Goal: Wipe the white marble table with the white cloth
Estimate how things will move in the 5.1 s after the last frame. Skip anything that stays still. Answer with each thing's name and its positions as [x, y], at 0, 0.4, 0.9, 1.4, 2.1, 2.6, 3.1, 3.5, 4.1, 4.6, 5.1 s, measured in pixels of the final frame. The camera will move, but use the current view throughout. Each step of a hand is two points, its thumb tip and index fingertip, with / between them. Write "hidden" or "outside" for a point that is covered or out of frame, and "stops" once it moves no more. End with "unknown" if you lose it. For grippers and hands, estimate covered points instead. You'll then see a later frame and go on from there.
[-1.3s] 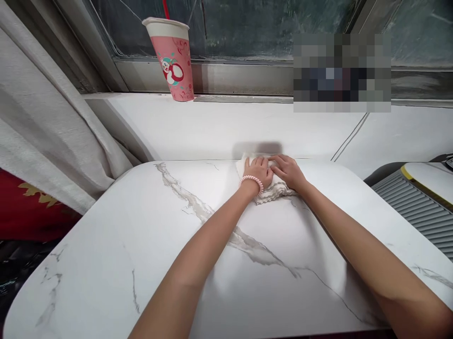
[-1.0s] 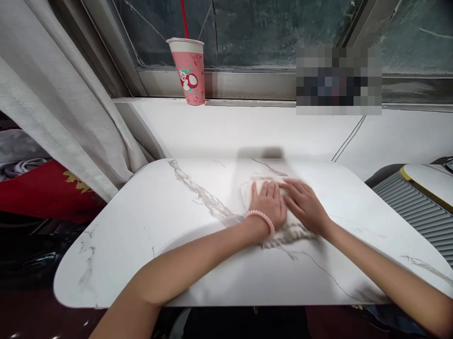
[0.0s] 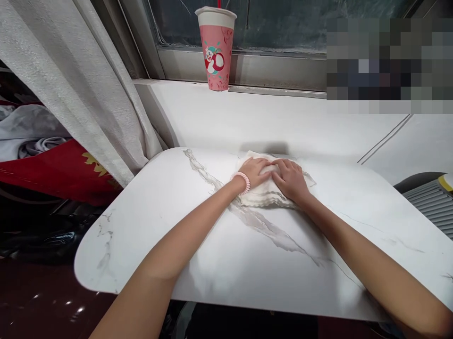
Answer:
white cloth: [274, 182] [254, 168] [249, 163] [248, 179] [249, 215] [248, 211] [248, 211] [248, 210] [247, 209] [244, 165] [220, 170]
left hand: [271, 172]/[271, 165] [254, 157]/[256, 152] [250, 152]/[252, 149] [249, 169]/[252, 164] [247, 202]/[251, 192] [247, 201]/[247, 183] [248, 201]/[249, 184] unknown
right hand: [273, 171]/[269, 167] [259, 157]/[256, 153] [257, 152]/[254, 149] [258, 169]/[252, 164] [256, 202]/[249, 191] [254, 199]/[247, 187] [254, 200]/[247, 187] [254, 199]/[247, 187] [252, 197]/[246, 187] [249, 156]/[245, 150] [223, 163]/[224, 155]

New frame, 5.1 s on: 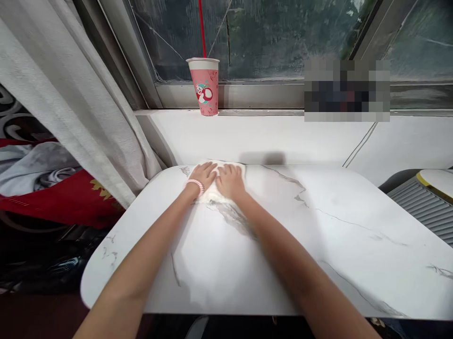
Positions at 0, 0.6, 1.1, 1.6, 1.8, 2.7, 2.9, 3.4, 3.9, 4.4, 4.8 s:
white cloth: [217, 183] [185, 304] [227, 186] [246, 188] [248, 201] [272, 231] [266, 201] [267, 185] [267, 185] [277, 196] [303, 190]
left hand: [215, 172]/[217, 166] [184, 277]/[182, 243] [226, 175]/[222, 168] [245, 178]/[241, 170] [248, 190]/[241, 179] [264, 214]/[261, 202] [264, 188]/[262, 181] [263, 172]/[261, 169] [262, 174]/[261, 170] [272, 184]/[265, 177] [302, 178]/[292, 172]
right hand: [218, 176]/[219, 169] [189, 293]/[182, 256] [231, 179]/[224, 172] [251, 182]/[244, 175] [253, 193]/[245, 184] [268, 208]/[261, 201] [267, 185]/[262, 181] [267, 171]/[262, 169] [268, 174]/[263, 170] [277, 181]/[269, 178] [303, 175]/[295, 172]

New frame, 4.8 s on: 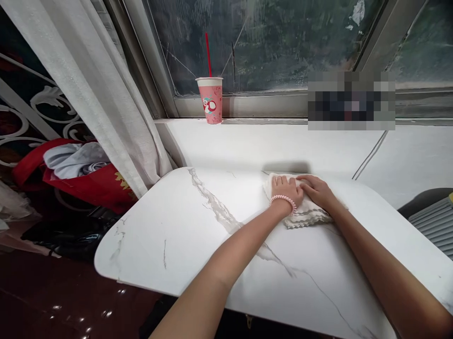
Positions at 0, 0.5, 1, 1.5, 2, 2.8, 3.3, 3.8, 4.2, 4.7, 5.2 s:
white cloth: [302, 200] [309, 198] [339, 265] [341, 260] [306, 202] [297, 204] [282, 288] [244, 213] [233, 186] [221, 197] [156, 248]
left hand: [300, 186]/[292, 180] [308, 185]/[301, 180] [349, 249]/[334, 223] [345, 238]/[339, 223] [306, 187]/[304, 182] [294, 192]/[291, 185] [282, 268]/[281, 238] [242, 200]/[247, 190] [233, 178]/[238, 173] [220, 187]/[226, 182] [159, 227]/[171, 218]
right hand: [302, 184]/[296, 180] [310, 184]/[304, 180] [345, 240]/[337, 226] [344, 232]/[336, 224] [309, 186]/[303, 183] [299, 189]/[292, 185] [282, 263]/[273, 236] [247, 198]/[243, 193] [236, 176]/[235, 174] [224, 186]/[223, 179] [153, 245]/[146, 217]

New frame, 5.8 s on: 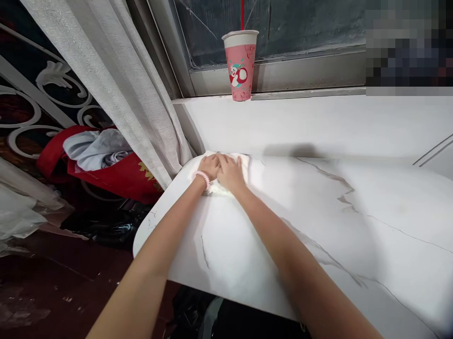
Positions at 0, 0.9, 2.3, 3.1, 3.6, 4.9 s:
white cloth: [221, 174] [236, 241] [281, 181] [332, 293] [326, 212] [384, 250]
left hand: [220, 164]/[223, 161] [238, 219]/[238, 207] [282, 169]/[281, 163] [334, 269]/[320, 230] [335, 201]/[323, 181] [401, 241]/[376, 209]
right hand: [221, 169]/[215, 157] [246, 231]/[238, 215] [291, 170]/[285, 162] [347, 262]/[329, 234] [336, 187]/[328, 184] [403, 222]/[382, 209]

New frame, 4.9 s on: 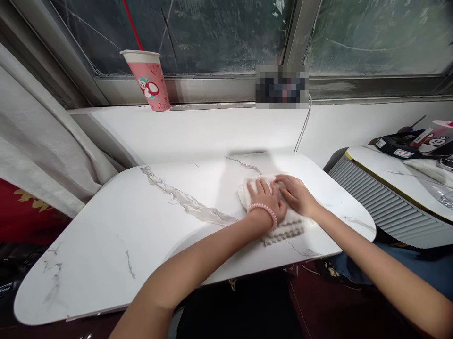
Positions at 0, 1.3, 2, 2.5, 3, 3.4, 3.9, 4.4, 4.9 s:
white cloth: [276, 209] [221, 173] [183, 235] [172, 208] [164, 182] [143, 188] [126, 243] [162, 216] [186, 182]
left hand: [281, 200]/[271, 183] [220, 162]/[221, 157] [182, 222]/[186, 205] [169, 196]/[173, 184] [160, 171]/[167, 165] [139, 175]/[148, 170] [120, 227]/[130, 212] [158, 203]/[162, 195] [183, 170]/[186, 167]
right hand: [280, 188]/[273, 183] [225, 159]/[221, 158] [193, 218]/[179, 215] [173, 197]/[174, 181] [164, 171]/[163, 167] [141, 178]/[143, 173] [122, 234]/[127, 216] [164, 206]/[158, 197] [188, 172]/[184, 168]

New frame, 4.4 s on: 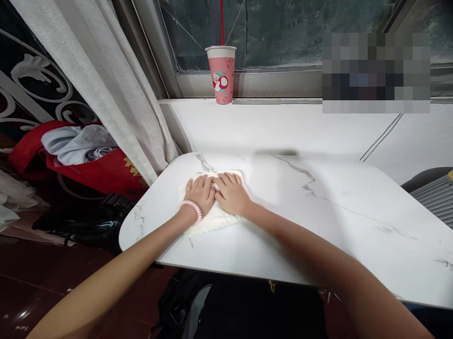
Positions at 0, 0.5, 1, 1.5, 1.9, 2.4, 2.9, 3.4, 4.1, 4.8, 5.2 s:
white cloth: [212, 201] [233, 173] [243, 222] [280, 229] [274, 181] [295, 173] [307, 214] [350, 236] [322, 177] [331, 179] [343, 215]
left hand: [212, 188]/[213, 181] [233, 162]/[234, 159] [246, 206]/[243, 192] [281, 212]/[275, 196] [274, 170]/[273, 164] [297, 163]/[292, 157] [310, 201]/[303, 187] [359, 222]/[343, 201] [327, 167]/[319, 161] [338, 170]/[330, 163] [354, 205]/[343, 189]
right hand: [217, 191]/[211, 182] [237, 164]/[233, 160] [251, 208]/[245, 196] [287, 215]/[278, 202] [280, 172]/[273, 165] [302, 165]/[294, 159] [316, 204]/[305, 191] [361, 223]/[347, 207] [330, 168]/[321, 163] [341, 172]/[333, 166] [356, 206]/[345, 194]

